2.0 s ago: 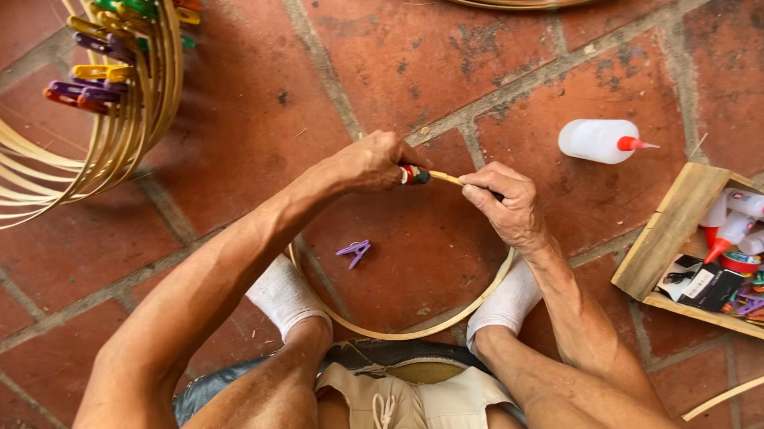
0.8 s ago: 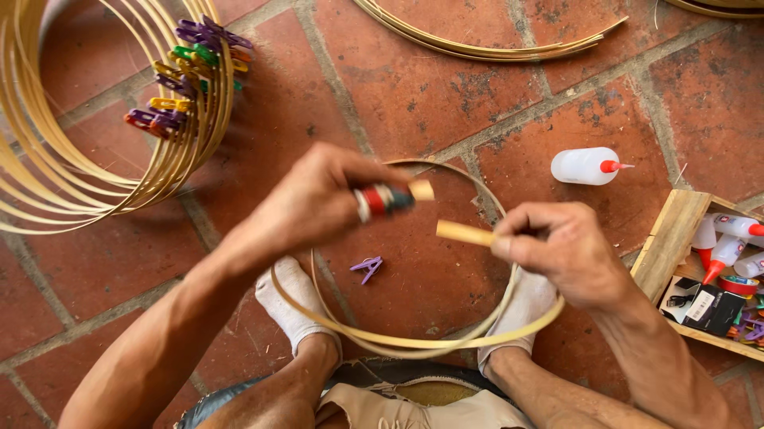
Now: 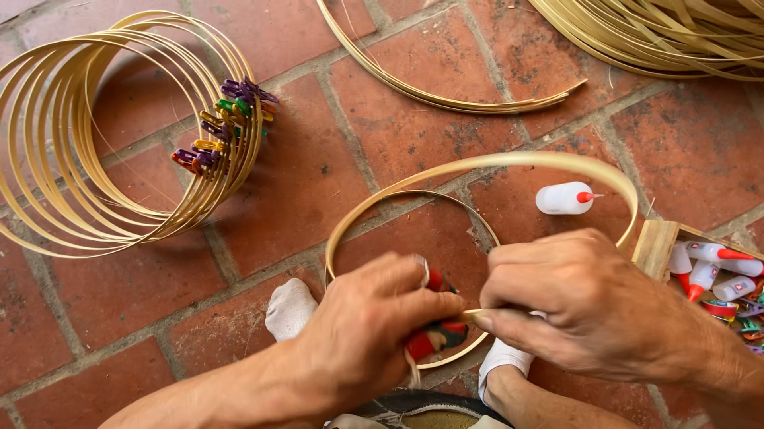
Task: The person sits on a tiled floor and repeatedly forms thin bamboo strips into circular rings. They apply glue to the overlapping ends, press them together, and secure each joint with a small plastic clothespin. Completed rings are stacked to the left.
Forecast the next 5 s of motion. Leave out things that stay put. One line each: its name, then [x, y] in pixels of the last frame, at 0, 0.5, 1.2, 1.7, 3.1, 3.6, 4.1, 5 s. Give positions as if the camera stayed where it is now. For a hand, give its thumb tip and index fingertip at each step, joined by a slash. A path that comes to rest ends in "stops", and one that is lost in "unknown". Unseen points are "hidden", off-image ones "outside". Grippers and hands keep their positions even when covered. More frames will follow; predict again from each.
thin bamboo strip: [501, 160] [391, 43] [384, 50] [407, 68] [357, 124] [361, 92] [383, 92] [336, 128]
white glue bottle with red nozzle: [565, 199] [565, 199] [562, 190] [533, 222] [530, 185] stops
purple clothespin: [377, 286] [377, 286] hidden hidden hidden [405, 283] [435, 240] [322, 302]
left hand: [435, 336]/[455, 301] [403, 247]/[401, 231] [413, 257]/[406, 202] [428, 262]/[423, 203] [369, 277]/[365, 237] [371, 284]/[369, 250] [384, 294]/[381, 261] [275, 310]/[294, 274]
right hand: [478, 321]/[498, 310] [621, 194]/[632, 185] [540, 215]/[579, 174] [521, 266]/[519, 187] [526, 230]/[537, 216] [409, 300]/[414, 287] [434, 254]/[422, 241] [568, 295]/[566, 281]

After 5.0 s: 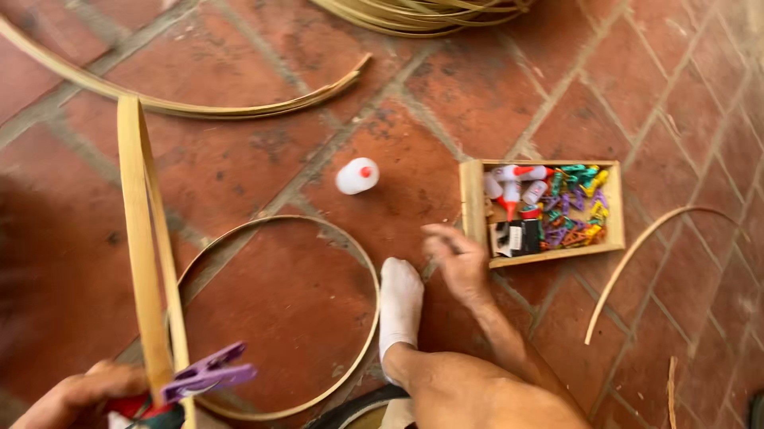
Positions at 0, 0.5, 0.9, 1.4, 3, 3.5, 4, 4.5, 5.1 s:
thin bamboo strip: [134, 179] [126, 172] [144, 177] [246, 160] outside outside stops
white glue bottle with red nozzle: [357, 176] [357, 176] [357, 176] [357, 176] [357, 176] [357, 176] [397, 142] [406, 131] [406, 131]
purple clothespin: [209, 373] [199, 364] [202, 370] [283, 361] [4, 406] outside stops
purple clothespin: hidden hidden [565, 229] [326, 285] outside outside stops
left hand: [139, 426]/[149, 372] [140, 378]/[152, 344] [140, 400]/[153, 367] [248, 398]/[239, 385] outside outside outside [33, 352]/[11, 326] [257, 251]/[263, 241]
right hand: [437, 246]/[432, 234] [534, 213]/[548, 206] [562, 227]/[565, 217] [356, 264]/[341, 255] [443, 151]/[446, 137] [402, 185]/[426, 150] [397, 152]/[415, 137] [318, 103]/[319, 126] [368, 47]/[367, 56]

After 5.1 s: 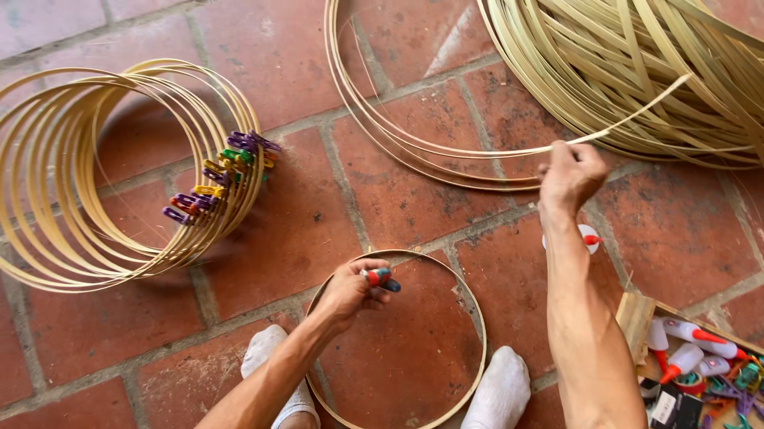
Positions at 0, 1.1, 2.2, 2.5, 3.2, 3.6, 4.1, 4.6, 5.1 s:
thin bamboo strip: [418, 143] [361, 380] [366, 425] outside outside outside outside outside [442, 381]
left hand: [377, 272]/[385, 266] [290, 192]/[286, 179] [295, 272]/[293, 255] [308, 286]/[306, 269] [365, 276]/[382, 264] [406, 292]/[421, 289] [404, 289]/[417, 287] [384, 284]/[397, 276] [407, 412]/[434, 370]
right hand: [561, 148]/[556, 155] [537, 322]/[549, 300] [485, 296]/[480, 281] [480, 292]/[474, 279] [459, 299]/[450, 285] [448, 303]/[447, 294] [441, 301]/[439, 296] [479, 327]/[473, 323] [469, 392]/[471, 386]

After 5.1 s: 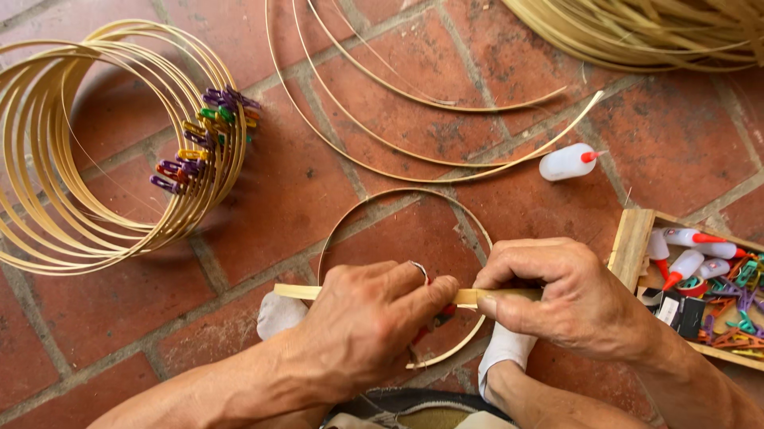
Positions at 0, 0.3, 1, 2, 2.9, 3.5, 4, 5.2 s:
thin bamboo strip: [460, 298] [511, 107] [398, 64] [423, 89] [420, 95] [285, 90] [304, 99] [407, 107]
white glue bottle with red nozzle: [568, 162] [568, 162] [568, 162] [551, 238] [542, 227] [560, 207] stops
left hand: [429, 330]/[451, 287] [444, 308]/[455, 283] [411, 242]/[413, 206] [431, 277]/[443, 230] [426, 277]/[433, 229] [270, 285]/[288, 246] [282, 296]/[302, 262] [395, 305]/[398, 270]
right hand: [486, 305]/[487, 300] [476, 298]/[495, 283] [583, 190]/[619, 173] [550, 274]/[553, 201] [528, 257]/[544, 190] [562, 258]/[596, 240] [684, 279]/[722, 279] [452, 258]/[452, 237]

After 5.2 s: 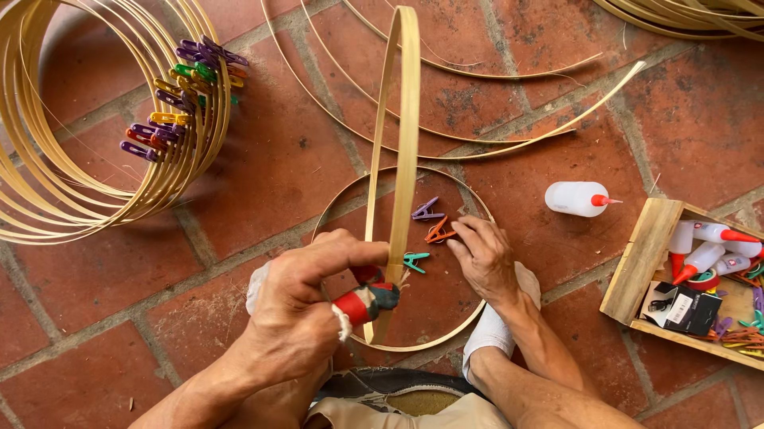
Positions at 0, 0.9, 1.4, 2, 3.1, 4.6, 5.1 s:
thin bamboo strip: [409, 77] [422, 88] [448, 100] [450, 99] [430, 51] hidden hidden
orange clothespin: [439, 232] [441, 296] [449, 307] [445, 303] [453, 287] hidden hidden
dark purple clothespin: [426, 211] [426, 211] [426, 211] [428, 224] [361, 258] hidden hidden
handful of colorful clothespins: hidden hidden hidden hidden hidden outside [756, 284]
left hand: [383, 301]/[390, 263] [402, 313]/[421, 273] [404, 312]/[410, 264] [404, 305]/[410, 284] [410, 291]/[389, 195] unknown
right hand: [454, 242]/[456, 221] [467, 314]/[441, 283] [448, 199]/[455, 199] [431, 230]/[439, 215] [483, 272]/[483, 167] [699, 298]/outside [702, 261]/[754, 264]

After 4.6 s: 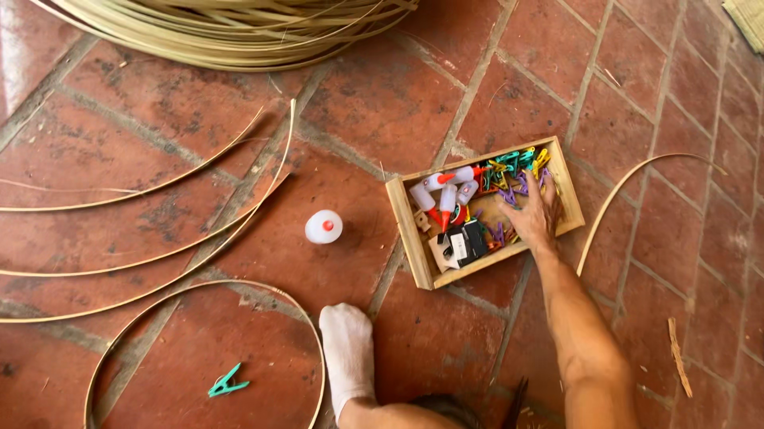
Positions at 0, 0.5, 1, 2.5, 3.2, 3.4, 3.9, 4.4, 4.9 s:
thin bamboo strip: [107, 306] [107, 306] [107, 306] [107, 306] [70, 308] [214, 386] outside outside outside
handful of colorful clothespins: [525, 173] [516, 170] [514, 166] [231, 343] stops
right hand: [497, 202]/[529, 168] [482, 175]/[507, 157] [500, 164]/[517, 150] [362, 188]/[371, 191] [305, 110]/[304, 98] [360, 168]/[353, 158] [332, 248]/[323, 234] [320, 241]/[310, 233] [286, 259]/[284, 259]

